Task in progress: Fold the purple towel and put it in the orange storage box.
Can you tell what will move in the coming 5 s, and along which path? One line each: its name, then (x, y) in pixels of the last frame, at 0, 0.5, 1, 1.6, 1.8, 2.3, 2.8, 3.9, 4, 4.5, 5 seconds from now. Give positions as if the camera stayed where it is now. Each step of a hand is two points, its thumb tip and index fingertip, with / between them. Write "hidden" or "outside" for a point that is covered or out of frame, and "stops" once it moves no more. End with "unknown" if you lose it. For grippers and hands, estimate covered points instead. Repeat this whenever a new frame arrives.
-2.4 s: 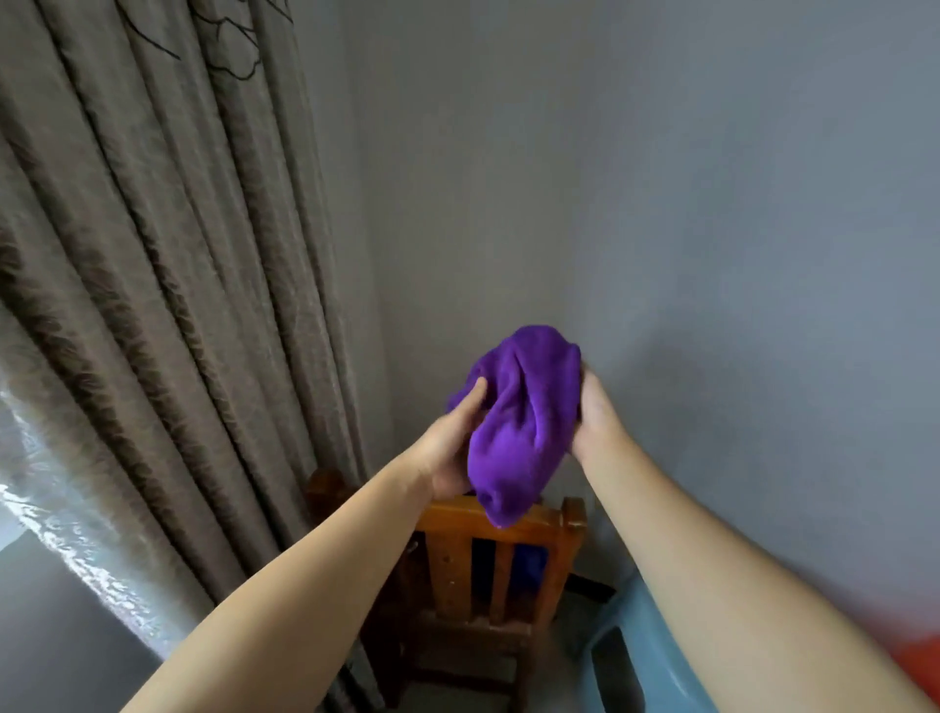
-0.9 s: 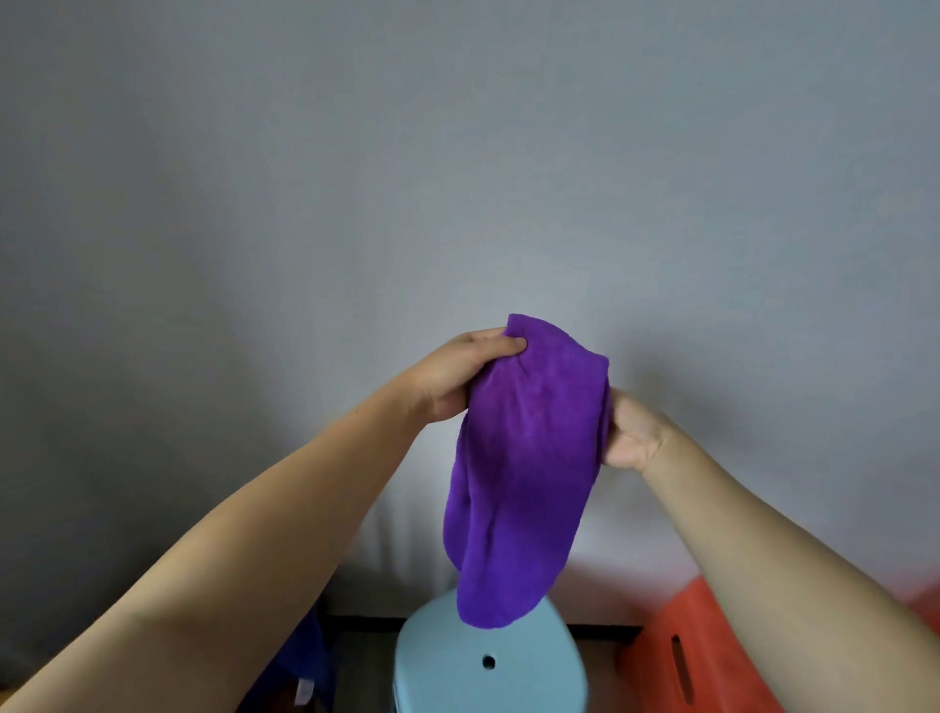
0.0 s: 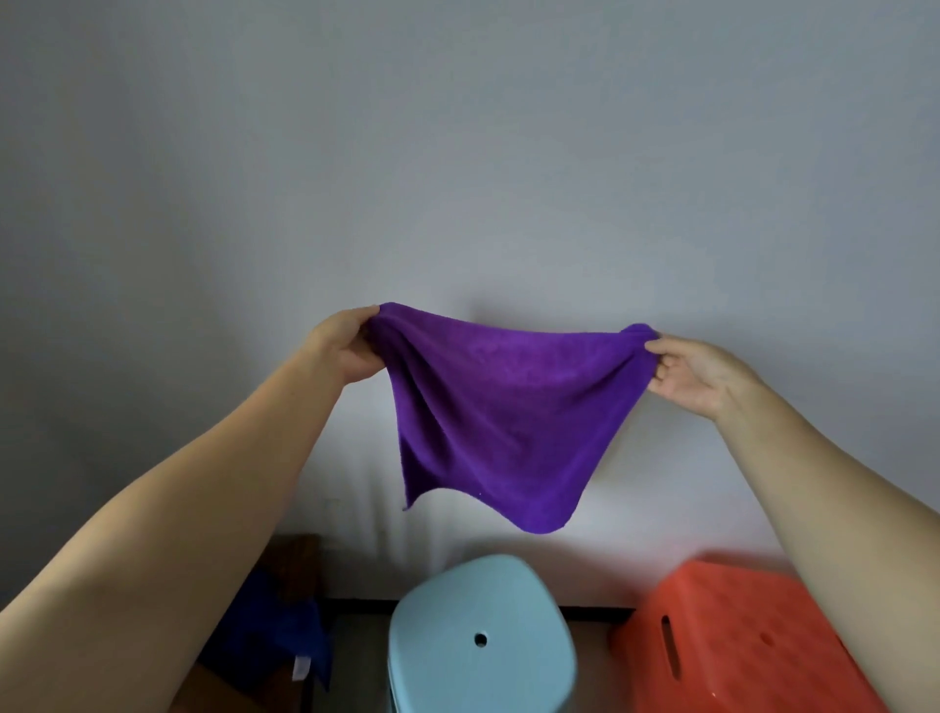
purple towel: (510, 412) (519, 467) (505, 486) (503, 518) (494, 514) (489, 481) (478, 646) (479, 660) (483, 635) (472, 619) (440, 609)
left hand: (389, 315)/(398, 313) (369, 374)/(392, 369) (389, 436)/(409, 420) (368, 428)/(368, 431) (361, 443)/(355, 451) (371, 471)/(374, 466) (366, 668)/(369, 663) (395, 627)/(390, 639) (400, 609)/(396, 619) (401, 640)/(388, 644) (381, 605)/(400, 633)
right hand: (639, 352)/(639, 337) (638, 368)/(644, 372) (641, 401)/(635, 399) (659, 461)/(654, 467) (624, 441)/(640, 451) (606, 454)/(607, 454) (609, 679)/(605, 671) (555, 643)/(564, 655) (561, 620)/(568, 630) (524, 586)/(526, 584) (412, 608)/(416, 606)

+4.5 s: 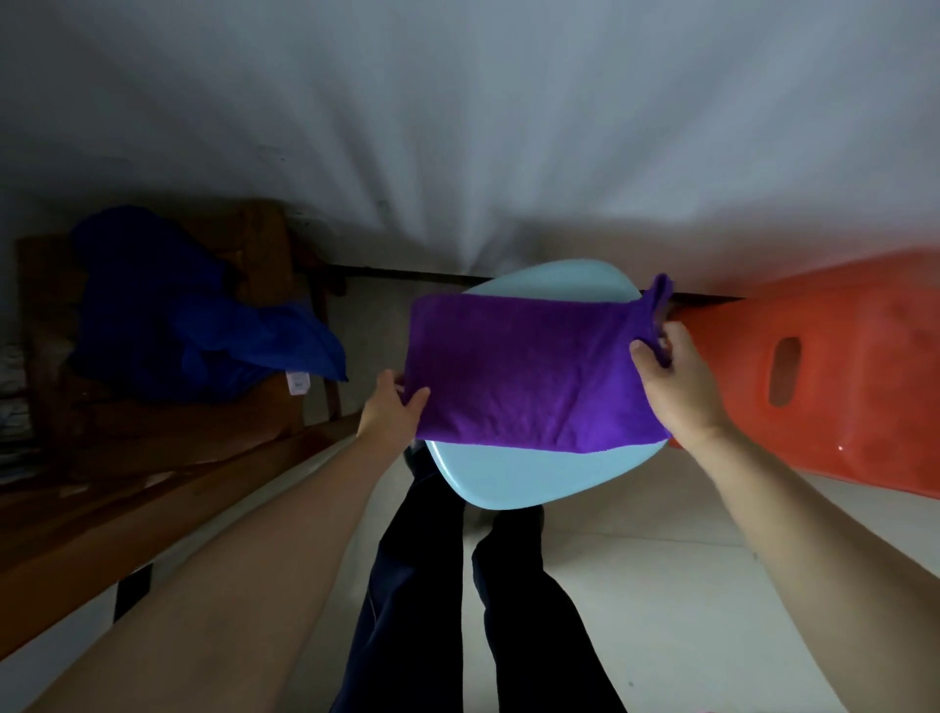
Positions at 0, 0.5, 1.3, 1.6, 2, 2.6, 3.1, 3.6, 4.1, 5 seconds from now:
purple towel: (535, 372) (484, 353) (525, 354) (720, 321) outside hidden hidden hidden hidden outside
left hand: (425, 384)/(406, 380) (389, 341)/(422, 373) (465, 325)/(461, 319) (624, 244)/(616, 225) unknown
right hand: (633, 341)/(636, 336) (438, 354)/(444, 344) (577, 353)/(581, 336) (852, 335)/(873, 303) unknown

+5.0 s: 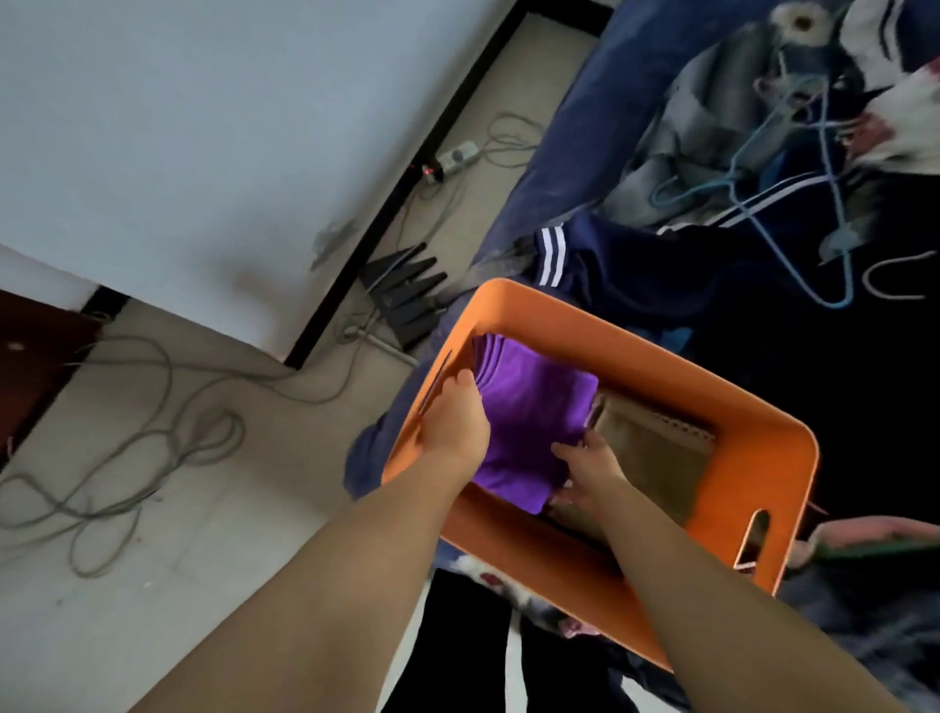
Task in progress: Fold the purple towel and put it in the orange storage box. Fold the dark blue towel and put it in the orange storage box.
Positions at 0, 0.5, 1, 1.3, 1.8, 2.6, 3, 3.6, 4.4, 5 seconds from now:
purple towel: (526, 419) (520, 419) (500, 425) (500, 425) (500, 425) hidden hidden hidden hidden hidden
left hand: (468, 391)/(462, 377) (461, 410)/(478, 360) (484, 317)/(464, 261) (276, 277)/(171, 134) unknown
right hand: (553, 450)/(558, 436) (531, 448)/(542, 437) (605, 308)/(613, 242) (418, 198)/outside unknown

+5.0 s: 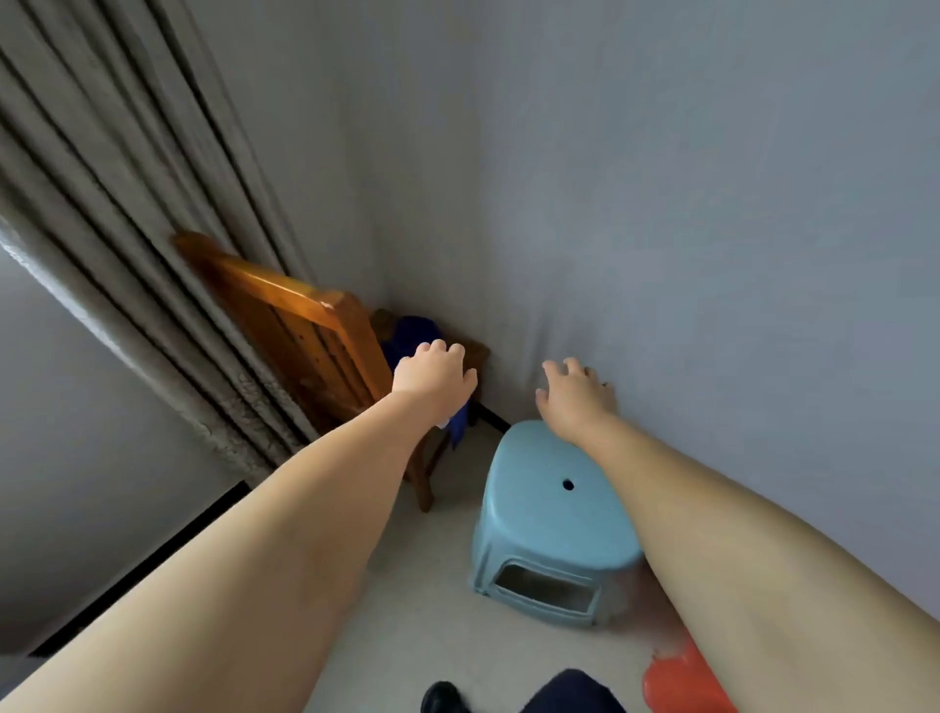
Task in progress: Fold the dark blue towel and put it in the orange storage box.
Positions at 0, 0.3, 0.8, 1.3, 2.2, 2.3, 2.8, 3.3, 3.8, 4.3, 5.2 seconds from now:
dark blue towel: (413, 341) (413, 341) (413, 341) (414, 363) (537, 341) (557, 330) (616, 309) (632, 303) (630, 296) (596, 307) (597, 265)
left hand: (469, 365)/(455, 356) (490, 353)/(480, 350) (455, 367)/(446, 363) (442, 383)/(419, 355) (523, 296)/(530, 295) (541, 291)/(547, 287) (611, 268)/(621, 277) (602, 260)/(626, 238) (638, 263)/(648, 274) (604, 242)/(623, 232) (589, 156)/(606, 152)
right hand: (540, 386)/(549, 372) (542, 372)/(549, 366) (513, 411)/(524, 414) (512, 431)/(512, 435) (562, 390)/(559, 393) (588, 366)/(583, 366) (619, 299)/(606, 310) (692, 211)/(643, 232) (686, 201)/(659, 209) (632, 252)/(613, 265) (686, 274)/(661, 279)

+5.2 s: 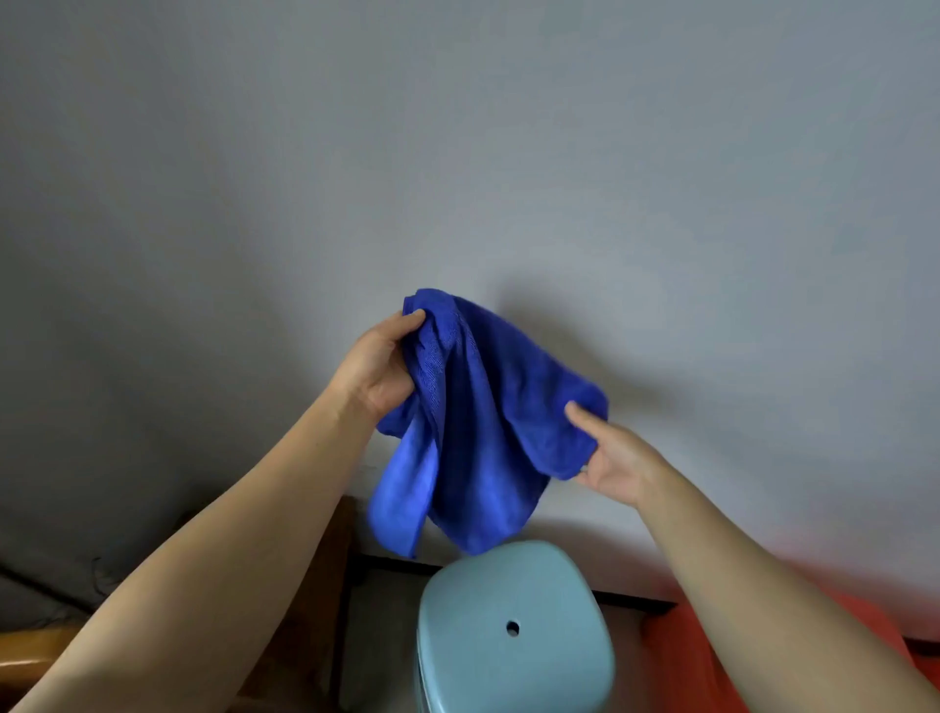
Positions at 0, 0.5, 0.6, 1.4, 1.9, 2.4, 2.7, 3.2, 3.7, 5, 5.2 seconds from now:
dark blue towel: (477, 419) (483, 448) (475, 455) (515, 466) (523, 484) (529, 459) (527, 536) (518, 641) (518, 643) (516, 615) (519, 635)
left hand: (429, 316)/(443, 306) (340, 360)/(347, 364) (345, 370)/(349, 377) (383, 414)/(401, 411) (396, 429)/(403, 432) (406, 425)/(403, 434) (405, 562)/(401, 563) (406, 699)/(394, 692) (432, 587)/(427, 587) (437, 618)/(441, 628) (421, 603)/(425, 599)
right hand: (567, 401)/(541, 408) (593, 382)/(594, 383) (596, 385)/(606, 388) (654, 393)/(648, 394) (672, 436)/(661, 442) (664, 416)/(655, 421) (666, 533)/(657, 533) (656, 695)/(647, 689) (613, 609)/(612, 614) (634, 638)/(616, 621) (624, 627)/(610, 615)

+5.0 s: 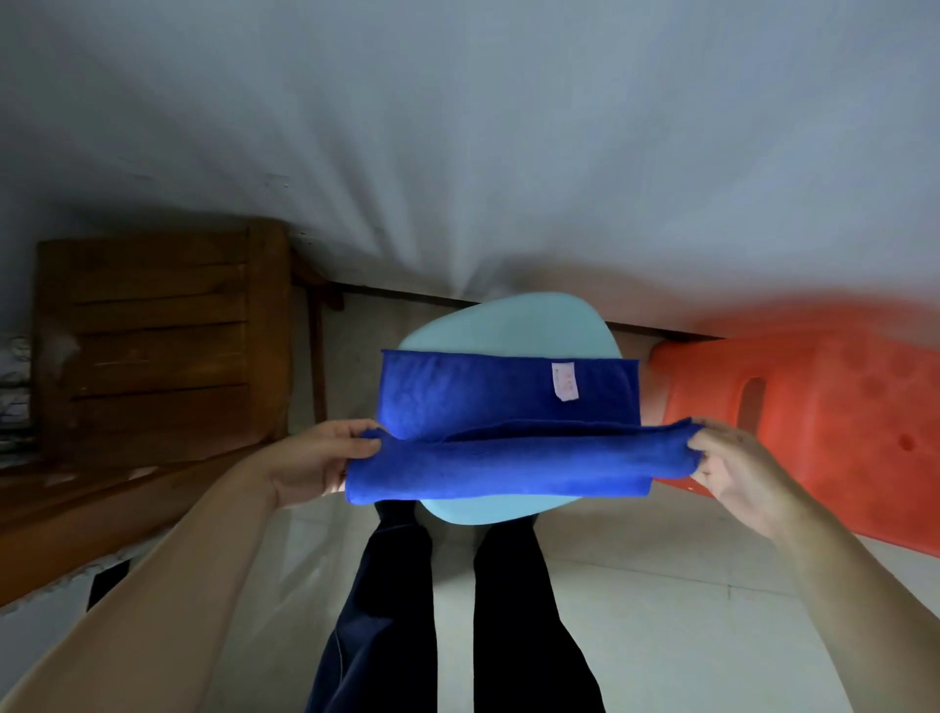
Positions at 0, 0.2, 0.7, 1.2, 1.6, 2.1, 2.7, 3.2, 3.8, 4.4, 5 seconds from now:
dark blue towel: (514, 429) (517, 433) (509, 424) (514, 401) (523, 406) (491, 405) (438, 401) (455, 413) (609, 390) outside hidden
left hand: (385, 457)/(399, 448) (381, 390)/(386, 387) (389, 361)/(395, 360) (392, 356)/(377, 370) (395, 402)/(389, 418) (397, 396)/(396, 387) (395, 372)/(402, 388) (406, 380)/(404, 384) (529, 303)/(529, 310) outside unknown
right hand: (681, 445)/(668, 440) (666, 423)/(652, 412) (637, 372)/(630, 372) (631, 360)/(638, 387) (644, 391)/(656, 400) (563, 380)/(569, 369) (461, 375)/(455, 365) (494, 409)/(490, 403) (711, 408)/(705, 359) outside unknown

